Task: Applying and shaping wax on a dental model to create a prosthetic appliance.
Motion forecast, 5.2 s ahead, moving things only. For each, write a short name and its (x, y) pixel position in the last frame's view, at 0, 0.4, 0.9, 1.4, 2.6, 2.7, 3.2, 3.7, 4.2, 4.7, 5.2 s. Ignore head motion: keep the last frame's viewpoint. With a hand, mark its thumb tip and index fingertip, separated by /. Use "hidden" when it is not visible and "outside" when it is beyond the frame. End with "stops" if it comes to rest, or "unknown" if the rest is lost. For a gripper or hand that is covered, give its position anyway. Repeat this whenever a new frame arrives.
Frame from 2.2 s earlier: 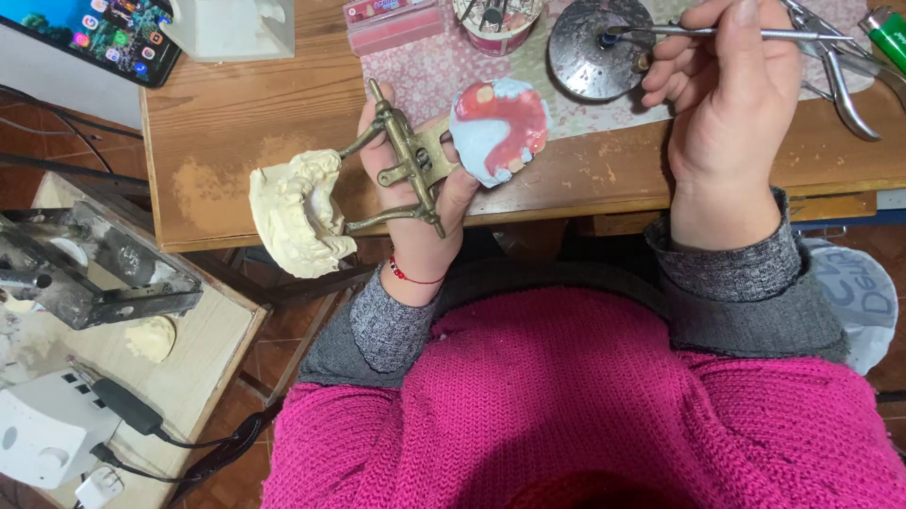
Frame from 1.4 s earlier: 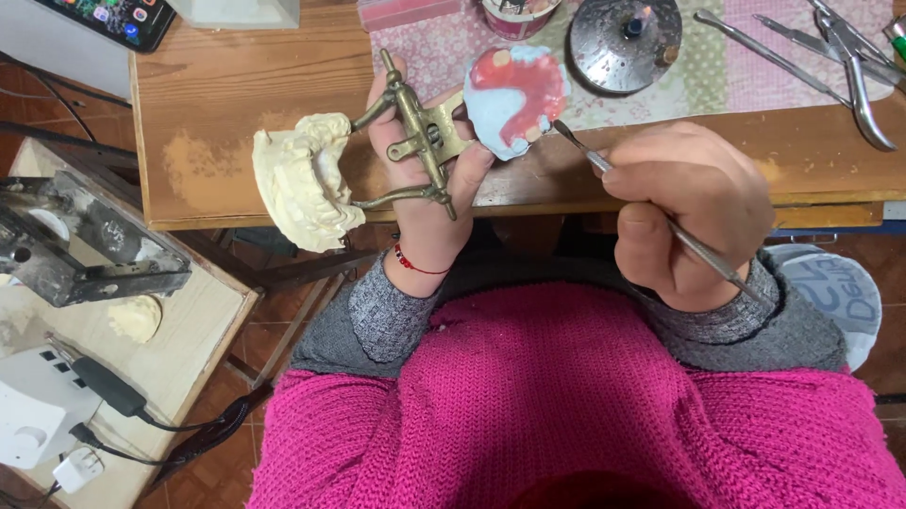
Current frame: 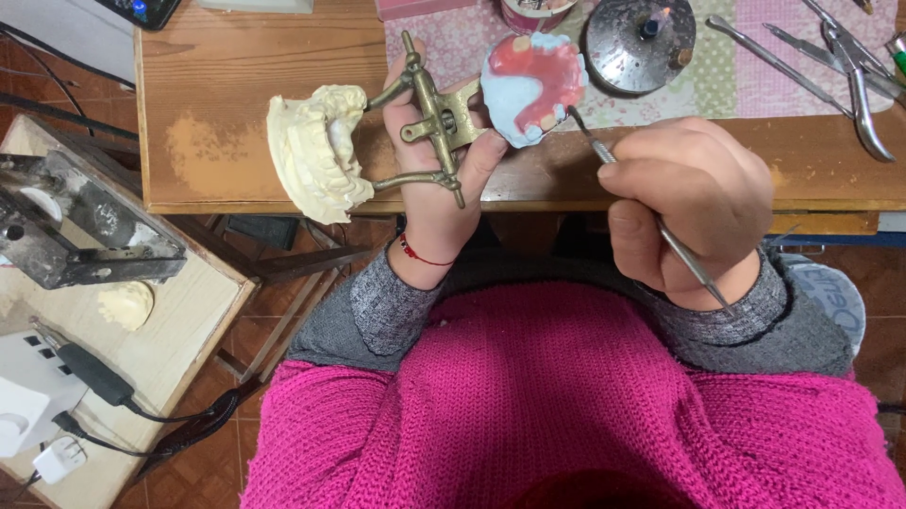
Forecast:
brass articulator with dental casts: (435, 124) (432, 130) (432, 133) (434, 131) (435, 130) (440, 130) (428, 136) (387, 131) (408, 139) stops
metal wax spatula: (651, 212) (726, 139) (708, 146) (702, 148) (813, 67) (799, 38) (751, 38) stops
left hand: (502, 141)/(421, 67) (498, 148)/(415, 72) (500, 153)/(413, 64) (498, 153)/(414, 71) (498, 156)/(420, 65) (502, 156)/(419, 72) (483, 154)/(421, 73) (441, 146)/(376, 61) (461, 159)/(389, 71) stops
right hand: (611, 183)/(619, 169) (738, 142)/(687, 123) (718, 148)/(665, 135) (709, 149)/(657, 136) (824, 55)/(757, 65) (816, 33)/(752, 48) (788, 43)/(741, 56) (794, 45)/(747, 59) (797, 62)/(756, 61) (799, 53)/(756, 62) (800, 52)/(757, 64)

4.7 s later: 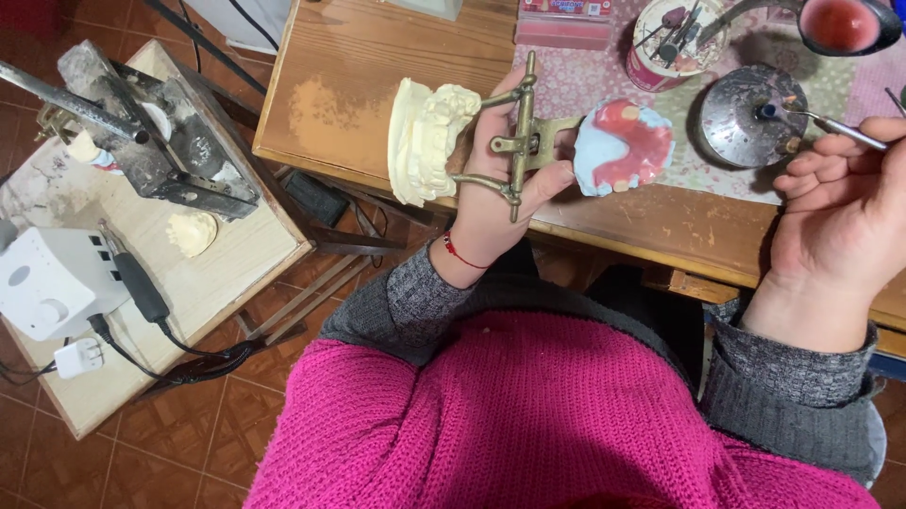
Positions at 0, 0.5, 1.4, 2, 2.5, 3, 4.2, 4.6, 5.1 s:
metal wax spatula: (854, 133) (857, 135) (869, 154) (791, 171) (781, 170) (785, 169) (808, 220) (804, 238) (781, 185)
left hand: (570, 175)/(525, 80) (572, 173)/(528, 80) (569, 180)/(532, 79) stops
right hand: (903, 163)/(857, 162) (905, 163)/(859, 163) outside/(866, 170) (844, 151)/(774, 182) (826, 153)/(762, 171) (829, 151)/(765, 182) (813, 226)/(780, 200) (802, 252)/(779, 211) (815, 186)/(755, 188)

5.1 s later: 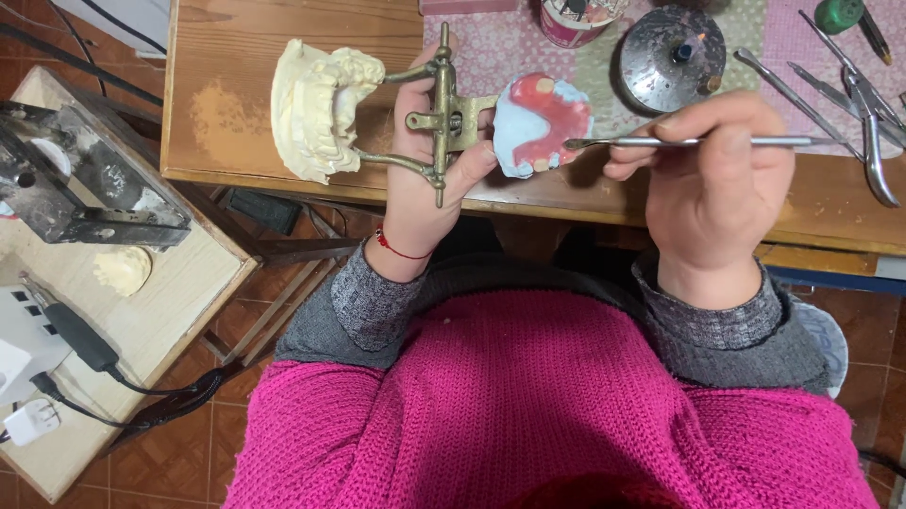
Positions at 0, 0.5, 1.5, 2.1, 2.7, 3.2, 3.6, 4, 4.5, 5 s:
metal wax spatula: (704, 141) (697, 144) (697, 159) (700, 180) (691, 168) (684, 176) (690, 180) (695, 185) (707, 181) (625, 225)
left hand: (492, 151)/(446, 61) (496, 154)/(445, 64) (491, 152)/(457, 79) (496, 151)/(457, 67) (493, 152)/(452, 66) (490, 149)/(451, 74) (493, 148)/(458, 74) (493, 149)/(450, 69) (492, 147)/(452, 74) (489, 149)/(426, 63)
right hand: (734, 139)/(680, 146) (724, 137)/(668, 148) (709, 158)/(665, 159) (696, 174)/(649, 174) (709, 178)/(653, 153) (691, 191)/(632, 163) (702, 195)/(637, 164) (706, 203)/(640, 168) (728, 202)/(658, 169) (591, 233)/(592, 194)

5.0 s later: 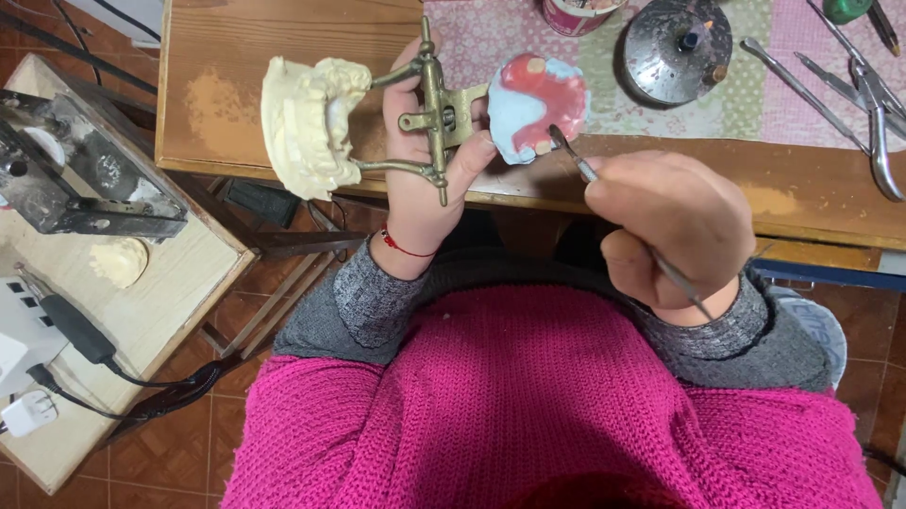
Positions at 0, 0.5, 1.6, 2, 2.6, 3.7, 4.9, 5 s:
brass articulator with dental casts: (435, 117) (439, 120) (414, 96) (428, 114) (447, 122) stops
metal wax spatula: (631, 223) (611, 234) (800, 98) (801, 92) (783, 111) (642, 177) (652, 171) (652, 170)
left hand: (492, 145)/(428, 56) (497, 140)/(430, 54) (442, 107)/(445, 58) (448, 120)/(497, 106) (473, 131)/(520, 102) (480, 139)/(528, 114) stops
right hand: (597, 231)/(598, 192) (574, 240)/(577, 204) (808, 90)/(764, 87) (816, 87)/(760, 90) (802, 99)/(752, 80) (611, 169)/(656, 156) (624, 162)/(666, 149) (622, 161)/(664, 148)

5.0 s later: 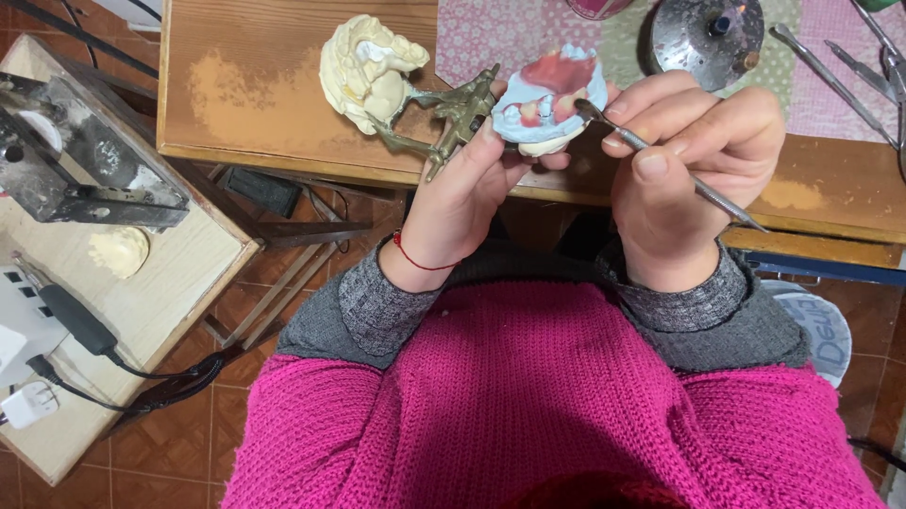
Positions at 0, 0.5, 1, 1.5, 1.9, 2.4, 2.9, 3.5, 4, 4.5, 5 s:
metal wax spatula: (672, 167) (654, 184) (661, 185) (665, 183) (667, 184) (675, 175) (666, 194) (650, 196) (670, 185) (851, 108) outside
left hand: (488, 128)/(544, 109) (487, 127)/(525, 93) (486, 122)/(516, 75) (486, 127)/(539, 108) (488, 127)/(540, 109) (490, 130)/(542, 109) (487, 128)/(539, 105) (486, 128)/(540, 95) (490, 129)/(542, 107) (484, 136)/(537, 105) (501, 139)/(514, 84)
right hand: (642, 157)/(686, 144) (616, 168)/(666, 160) (624, 167)/(677, 162) (627, 168)/(678, 156) (633, 170)/(679, 159) (650, 158)/(692, 151) (625, 171)/(674, 167) (603, 171)/(656, 172) (632, 170)/(682, 163) (836, 30)/(857, 56) outside/(869, 4)

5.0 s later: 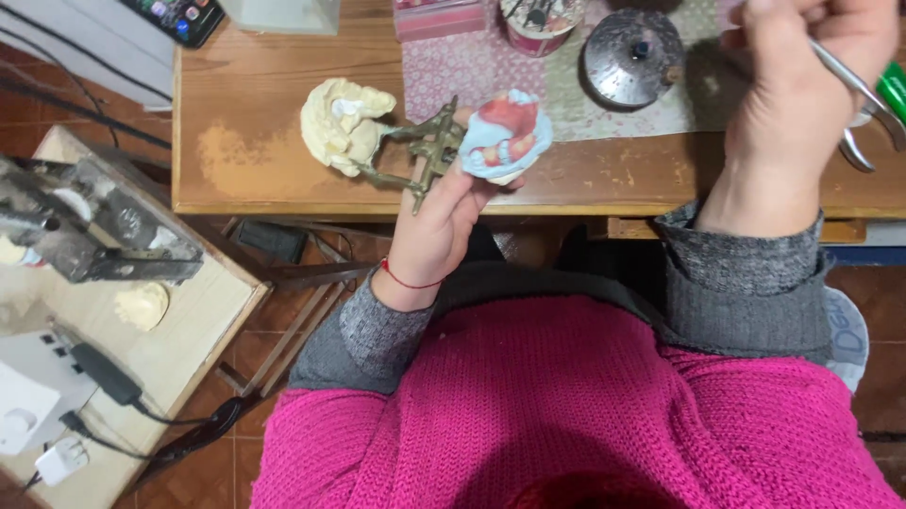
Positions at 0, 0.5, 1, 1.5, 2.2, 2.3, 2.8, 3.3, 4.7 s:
brass articulator with dental casts: (435, 144) (413, 129) (423, 101) (426, 91) (448, 88) (451, 101) (465, 225) (464, 171) (391, 162)
metal wax spatula: (828, 59) (649, 147) (627, 149) (623, 157) (616, 156) (616, 158) (600, 193) (621, 188) (756, 103)
left hand: (464, 164)/(472, 114) (432, 142)/(448, 115) (456, 103)/(463, 69) (465, 92)/(470, 72) (469, 93)/(486, 95) (465, 108)/(483, 116) (464, 198)/(481, 224) (411, 187)/(431, 115) (390, 195)/(338, 151)
right hand: (764, 3)/(772, 14) (610, 120)/(645, 116) (591, 127)/(625, 125) (588, 135)/(620, 132) (534, 199)/(562, 134) (539, 189)/(560, 124) (580, 274)/(543, 86) (561, 230)/(609, 113) (715, 260)/outside

